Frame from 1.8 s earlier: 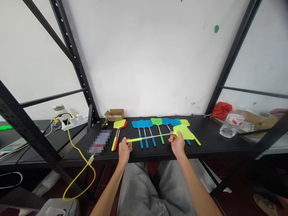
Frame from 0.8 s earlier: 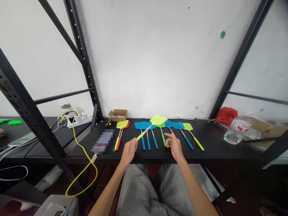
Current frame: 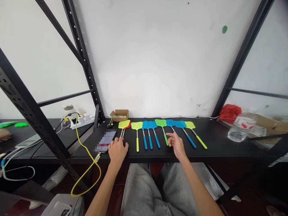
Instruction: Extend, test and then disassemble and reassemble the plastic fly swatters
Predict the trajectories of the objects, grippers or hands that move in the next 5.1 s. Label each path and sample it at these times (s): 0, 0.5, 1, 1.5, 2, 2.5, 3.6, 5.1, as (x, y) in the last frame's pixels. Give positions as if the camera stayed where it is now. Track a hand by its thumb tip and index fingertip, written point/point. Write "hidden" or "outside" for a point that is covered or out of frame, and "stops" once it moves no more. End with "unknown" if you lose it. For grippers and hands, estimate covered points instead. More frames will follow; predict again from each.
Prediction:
red fly swatter: (124, 133) (124, 133) (141, 125) (162, 137) (170, 137) (164, 144) stops
left hand: (126, 142)/(124, 140) (126, 142)/(126, 138) (136, 137)/(138, 133) (154, 151)/(158, 145) (158, 153)/(162, 148) (160, 151)/(160, 155) (156, 151)/(153, 156) (151, 150)/(151, 154)
right hand: (174, 132)/(166, 135) (174, 133)/(167, 135) (173, 133)/(166, 135) (171, 134)/(167, 134) (172, 134)/(169, 136) (164, 140)/(163, 142) (168, 137)/(167, 140) (169, 141)/(164, 144)

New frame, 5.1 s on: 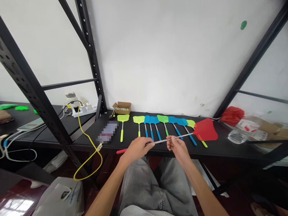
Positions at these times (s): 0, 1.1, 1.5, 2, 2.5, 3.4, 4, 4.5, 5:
red fly swatter: (169, 139) (176, 139) (175, 138) (184, 138) (179, 137) (159, 127) (150, 135) (158, 135) (164, 135)
left hand: (154, 143)/(154, 147) (139, 141)/(136, 146) (140, 141)/(139, 145) (141, 141)/(138, 145) (128, 136)/(128, 137) (139, 128)/(139, 129) (96, 124)/(100, 133) (103, 125)/(105, 133) (130, 126)/(132, 137)
right hand: (172, 137)/(167, 139) (197, 135)/(192, 137) (191, 136)/(185, 137) (202, 134)/(197, 136) (204, 136)/(199, 136) (214, 134)/(210, 135) (223, 135)/(212, 135) (225, 137)/(214, 137) (209, 134)/(198, 133)

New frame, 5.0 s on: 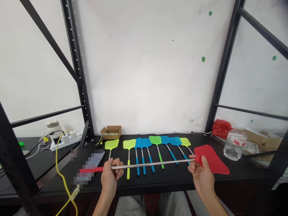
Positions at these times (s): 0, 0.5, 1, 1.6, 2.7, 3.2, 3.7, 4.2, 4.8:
red fly swatter: (155, 164) (177, 163) (186, 163) (186, 166) (136, 161) (120, 159) (123, 158) stops
yellow fly swatter: (110, 155) (110, 155) (110, 155) (110, 155) (110, 155) (110, 155) (110, 158) (112, 156) (175, 169)
left hand: (115, 158)/(116, 173) (114, 157)/(111, 172) (122, 159)/(117, 174) (144, 167)/(138, 186) unknown
right hand: (202, 156)/(191, 157) (222, 156)/(210, 155) (225, 158)/(211, 157) (210, 159)/(194, 161) (171, 169)/(166, 174) (168, 172)/(162, 179) (167, 173)/(161, 180) (167, 173)/(161, 179) (180, 161)/(174, 162)

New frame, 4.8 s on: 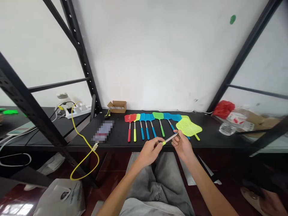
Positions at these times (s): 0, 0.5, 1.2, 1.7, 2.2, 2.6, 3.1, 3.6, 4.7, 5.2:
yellow fly swatter: (174, 136) (168, 141) (175, 141) (168, 137) (156, 144) (157, 142) (161, 144) (163, 140) (191, 135) (199, 136)
left hand: (161, 142)/(165, 143) (167, 145)/(167, 153) (163, 150)/(158, 157) (155, 144)/(157, 144) (157, 145)/(154, 150) (154, 143)/(153, 146) (158, 146)/(157, 149) (154, 144)/(153, 145) (139, 139)/(137, 141) (133, 136)/(132, 139)
right hand: (179, 130)/(174, 131) (170, 136)/(166, 140) (193, 127)/(190, 131) (189, 127)/(184, 128) (175, 134)/(172, 137) (179, 132)/(176, 134) (165, 140)/(160, 144) (176, 133)/(172, 137) (224, 131)/(220, 132) (241, 135)/(233, 137)

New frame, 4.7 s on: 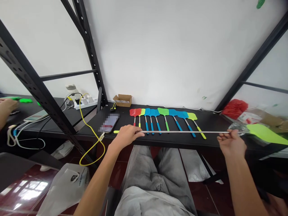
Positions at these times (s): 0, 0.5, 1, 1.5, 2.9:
yellow fly swatter: (198, 132) (207, 133) (204, 129) (199, 130) (162, 121)
left hand: (144, 133)/(142, 135) (138, 130)/(137, 133) (147, 132)/(145, 135) (158, 136)/(151, 141) (148, 128)/(150, 127)
right hand: (233, 130)/(228, 131) (252, 135)/(243, 136) (224, 125)/(217, 129) (208, 125)/(199, 129) (181, 128)/(179, 131)

